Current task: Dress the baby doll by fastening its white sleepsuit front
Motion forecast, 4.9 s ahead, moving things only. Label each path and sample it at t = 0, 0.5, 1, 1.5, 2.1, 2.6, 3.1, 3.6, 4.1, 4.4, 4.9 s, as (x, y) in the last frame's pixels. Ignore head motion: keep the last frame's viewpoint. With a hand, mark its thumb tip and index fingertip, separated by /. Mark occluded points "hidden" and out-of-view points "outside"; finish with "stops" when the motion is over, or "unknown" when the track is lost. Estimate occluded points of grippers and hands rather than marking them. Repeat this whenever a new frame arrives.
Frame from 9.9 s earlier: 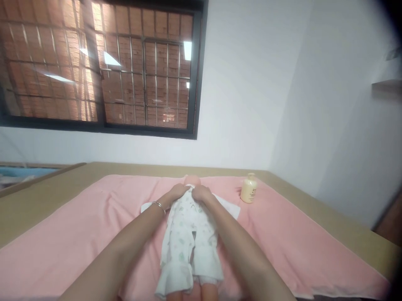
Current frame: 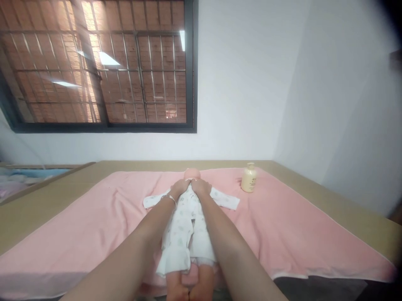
left hand: (191, 181)/(188, 184) (191, 181)/(188, 184) (191, 181)/(189, 184) (190, 181)/(188, 184) (191, 179)/(188, 185) (190, 179)/(187, 185) (185, 180)/(184, 185) (172, 192)/(169, 190) (171, 193)/(169, 195) stops
right hand: (194, 179)/(196, 184) (195, 179)/(196, 184) (195, 179)/(196, 184) (194, 180)/(196, 184) (194, 179)/(196, 185) (194, 180)/(196, 184) (195, 180)/(197, 183) (184, 176)/(184, 166) (180, 188)/(179, 181) (185, 187)/(185, 176) (180, 188)/(179, 179)

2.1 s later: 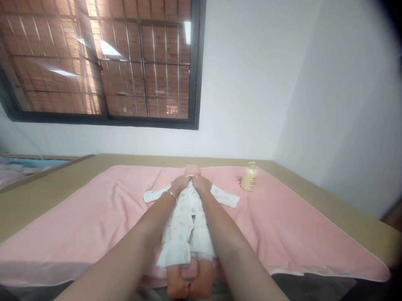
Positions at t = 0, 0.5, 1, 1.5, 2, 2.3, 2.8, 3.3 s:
left hand: (192, 175)/(188, 181) (191, 176)/(188, 181) (186, 176)/(185, 181) (172, 188)/(169, 185) (171, 189)/(169, 190) stops
right hand: (195, 176)/(197, 181) (195, 176)/(197, 181) (196, 177)/(198, 180) (186, 172)/(186, 162) (181, 183)/(180, 177) (186, 183)/(186, 172) (181, 183)/(181, 175) (179, 184)/(177, 178)

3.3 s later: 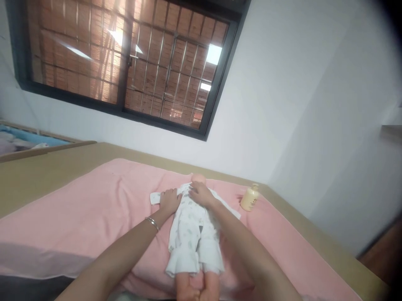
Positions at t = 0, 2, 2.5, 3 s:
left hand: (181, 193)/(177, 194) (187, 191)/(184, 189) unknown

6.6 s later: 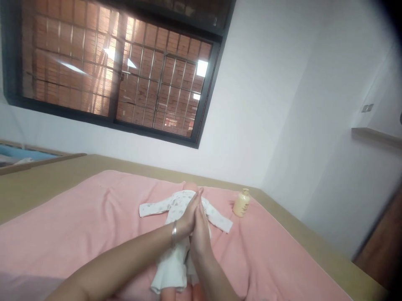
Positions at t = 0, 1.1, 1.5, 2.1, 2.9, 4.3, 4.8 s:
left hand: (202, 196)/(207, 188) (182, 218)/(179, 203) stops

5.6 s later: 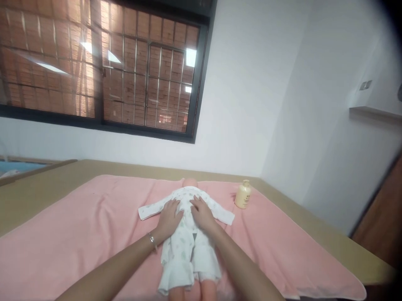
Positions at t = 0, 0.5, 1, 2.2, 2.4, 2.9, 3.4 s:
baby doll in white sleepsuit: (187, 228) (189, 220) (188, 197) (186, 205) (187, 205) (188, 207) (188, 208)
left hand: (182, 210)/(180, 201) (188, 186)/(183, 191) (188, 187)/(184, 193) (186, 180)/(183, 188) (187, 183)/(185, 190) (186, 185)/(185, 190) (185, 190)/(185, 191)
right hand: (194, 206)/(189, 200) (200, 192)/(199, 190) (191, 185)/(193, 195) (190, 184)/(192, 189) stops

